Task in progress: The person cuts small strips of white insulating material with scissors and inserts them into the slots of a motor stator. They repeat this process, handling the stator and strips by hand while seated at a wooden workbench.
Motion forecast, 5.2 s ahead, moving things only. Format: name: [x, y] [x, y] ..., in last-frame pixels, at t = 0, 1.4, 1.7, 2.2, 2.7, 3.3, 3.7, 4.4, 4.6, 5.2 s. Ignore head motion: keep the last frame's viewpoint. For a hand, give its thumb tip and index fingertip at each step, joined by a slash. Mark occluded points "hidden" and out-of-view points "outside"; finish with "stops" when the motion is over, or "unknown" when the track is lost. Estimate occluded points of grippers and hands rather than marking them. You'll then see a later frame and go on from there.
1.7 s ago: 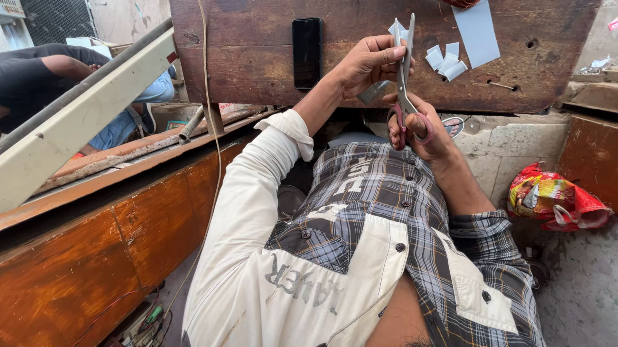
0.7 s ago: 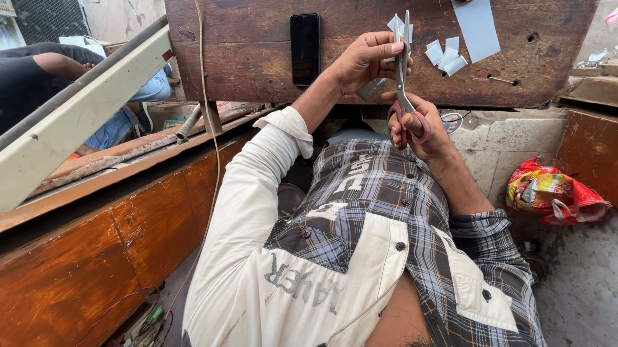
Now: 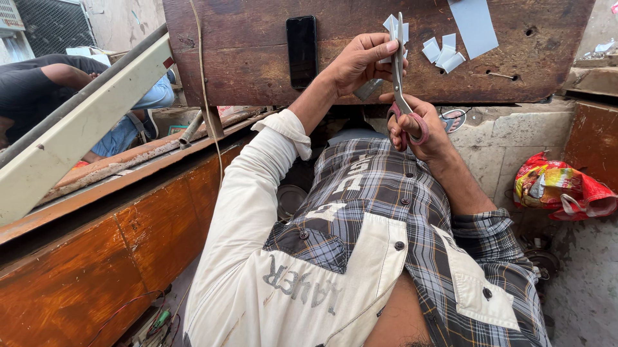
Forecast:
scissors with pink handles: [401, 96] [506, 54] stops
metal motor stator ring: [370, 87] hidden hidden hidden [378, 64] [366, 66] stops
small white insulation strip: [397, 48] [425, 64] [425, 62] [432, 68] [397, 86] [382, 81] [380, 83] hidden hidden hidden
left hand: [392, 43]/[400, 52] [414, 60]/[420, 54] [417, 63]/[422, 56] [421, 71]/[426, 61] [387, 67]/[381, 42] [367, 56]/[370, 41] [366, 57]/[368, 39] [371, 61]/[374, 40] [375, 63]/[376, 41] [368, 42]/[369, 50]
right hand: [404, 119]/[383, 100] [434, 65]/[430, 59] [430, 58]/[427, 56] [440, 73]/[441, 68] [398, 92]/[404, 91] [383, 83]/[388, 85] [383, 88]/[384, 78] [384, 77]/[395, 62] [380, 79]/[393, 59] [400, 46]/[408, 37]

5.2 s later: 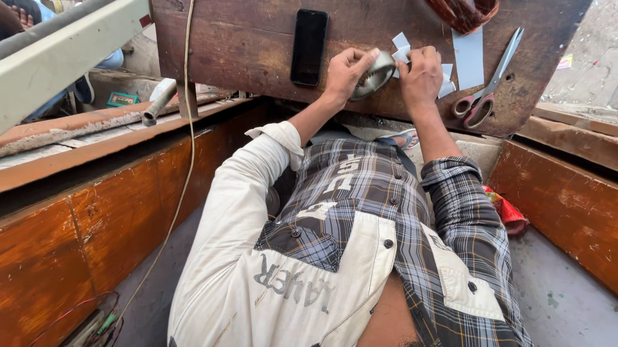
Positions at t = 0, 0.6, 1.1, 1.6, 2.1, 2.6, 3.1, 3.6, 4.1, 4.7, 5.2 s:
small white insulation strip: [401, 56] [396, 83] [375, 90] [372, 87] hidden hidden hidden hidden hidden hidden hidden
small white insulation strip: [400, 40] [400, 40] [400, 40] [400, 40] [400, 40] [400, 40] [400, 40] [400, 40] [405, 39] [401, 40] [431, 81]
left hand: [375, 52]/[372, 60] [362, 44]/[366, 57] [362, 45]/[363, 60] [364, 44]/[366, 58] [364, 47]/[368, 59] [376, 62]/[375, 64] [377, 66]/[371, 67] [380, 69]/[370, 60] [387, 70]/[369, 60] [387, 68]/[372, 65] [387, 63]/[376, 68]
right hand: [399, 62]/[408, 55] [393, 93]/[401, 85] [378, 95]/[380, 96] [373, 91]/[378, 91] [378, 89]/[379, 86] [378, 93]/[396, 54] [378, 93]/[403, 62] [375, 92]/[401, 62] [404, 45]/[416, 40] [402, 46]/[412, 45] [430, 87]/[435, 78]

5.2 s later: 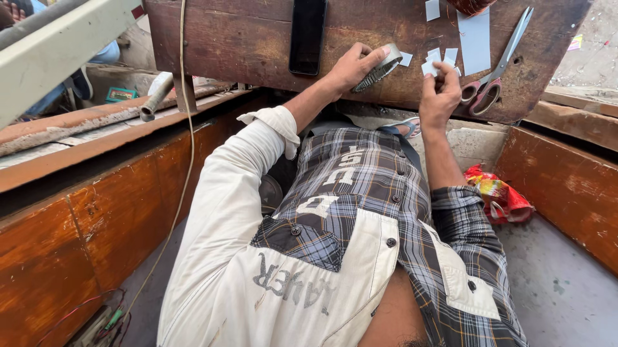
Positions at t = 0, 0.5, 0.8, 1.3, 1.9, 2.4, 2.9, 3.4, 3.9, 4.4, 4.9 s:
metal motor stator ring: [380, 68] [373, 65] [367, 64] [365, 62] [361, 65] [360, 70] [366, 71] [367, 71] [376, 70] [386, 71] [388, 78]
small white insulation strip: [430, 69] [400, 84] [380, 88] [377, 79] hidden hidden hidden hidden hidden hidden hidden
left hand: [384, 52]/[372, 57] [363, 35]/[372, 56] [351, 34]/[369, 52] [353, 38]/[368, 56] [362, 44]/[375, 57] [372, 57]/[377, 65] [376, 58]/[377, 60] [378, 54]/[372, 54] [380, 56]/[370, 59] [385, 56]/[372, 62] [367, 71]/[363, 65]
right hand: [429, 76]/[434, 66] [394, 91]/[403, 88] [381, 94]/[386, 94] [379, 77]/[382, 81] [376, 84]/[379, 78] [370, 86]/[390, 54] [370, 86]/[394, 55] [370, 87]/[394, 56] [380, 89]/[401, 69] [379, 88]/[381, 85] [379, 86]/[385, 85]

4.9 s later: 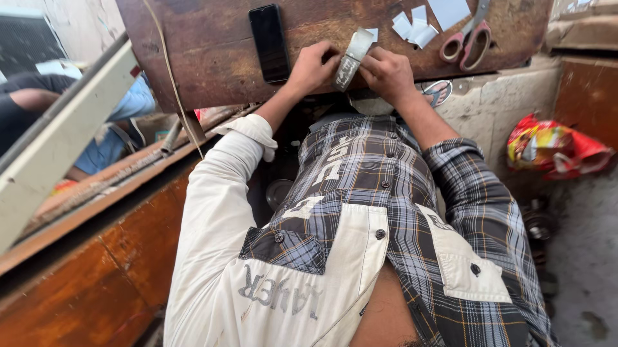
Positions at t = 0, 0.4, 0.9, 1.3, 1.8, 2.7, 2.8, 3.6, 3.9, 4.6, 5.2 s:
scissors with pink handles: [475, 22] [475, 22] [475, 22] [475, 22] [470, 13] [428, 57] [407, 78] [380, 83] [373, 79] stops
metal motor stator ring: [352, 60] [361, 53] [376, 51] [333, 75] stops
small white insulation strip: hidden hidden [352, 38] [393, 39] [357, 29] [365, 27] [366, 26] [362, 23] [361, 27] stops
left hand: [343, 55]/[339, 50] [338, 62]/[338, 54] [342, 38]/[339, 30] [391, 39]/[391, 38] [358, 29]/[367, 15] [368, 29]/[377, 9] [366, 25]/[376, 7] [362, 22]/[371, 14] [360, 25]/[369, 19] stops
right hand: [360, 67]/[364, 64] [361, 63]/[361, 56] [372, 61]/[376, 54] [459, 26]/[459, 25] [449, 40]/[483, 7] [421, 107]/[419, 58] [408, 116]/[396, 73] [402, 106]/[369, 84] [394, 102]/[363, 78] stops

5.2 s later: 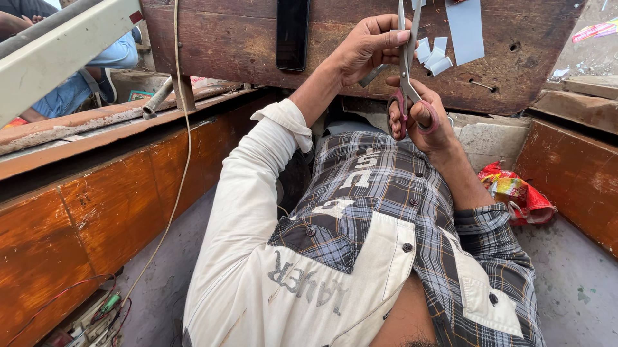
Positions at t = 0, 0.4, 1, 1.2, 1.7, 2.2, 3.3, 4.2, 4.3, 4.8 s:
scissors with pink handles: [407, 88] [407, 88] [407, 90] [408, 90] [408, 91] [496, 54] stops
metal motor stator ring: [373, 75] [373, 75] [373, 75] [373, 75] [373, 75] [373, 75] [373, 75] [373, 75] [373, 75] [366, 47]
small white insulation strip: [404, 37] [403, 37] [403, 31] [404, 31] [405, 35] [413, 33] [420, 42] [424, 53] [421, 58] [377, 69]
left hand: [404, 34]/[412, 32] [404, 35]/[407, 36] [400, 28]/[410, 36] [400, 28]/[410, 36] [400, 28]/[409, 36] [412, 35]/[418, 30] [417, 48]/[422, 43] [416, 60]/[414, 43] [408, 56]/[395, 14] [365, 41]/[365, 16]
right hand: [424, 110]/[388, 81] [420, 110]/[390, 83] [416, 110]/[390, 83] [414, 110]/[391, 83] [404, 110]/[390, 84] [465, 70]/[473, 59] [428, 46]/[425, 43] [427, 60]/[433, 59] [419, 63]/[423, 65] [381, 75]/[383, 73]

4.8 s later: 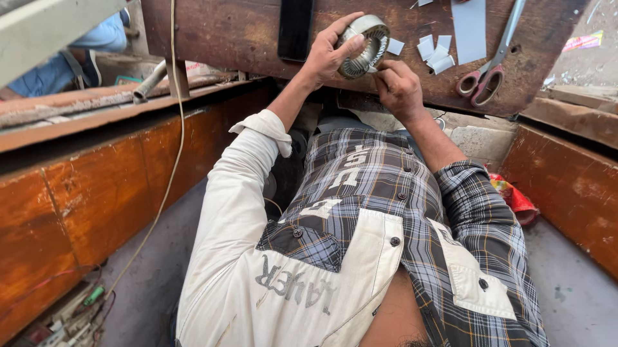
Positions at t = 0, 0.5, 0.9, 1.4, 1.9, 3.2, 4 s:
metal motor stator ring: [363, 47] [359, 48] [358, 46] [357, 48] [364, 52] [380, 60] [396, 54]
left hand: [362, 39]/[363, 14] [363, 44]/[362, 15] [360, 43]/[360, 15] [361, 46]/[362, 18] [368, 57]/[373, 25] [382, 73]/[360, 33] [387, 69]/[359, 31]
right hand: [377, 75]/[379, 74] [374, 67]/[380, 72] [370, 70]/[375, 70] [376, 73]/[377, 67] [375, 68]/[397, 46] [384, 71]/[401, 36] [396, 72]/[409, 38]

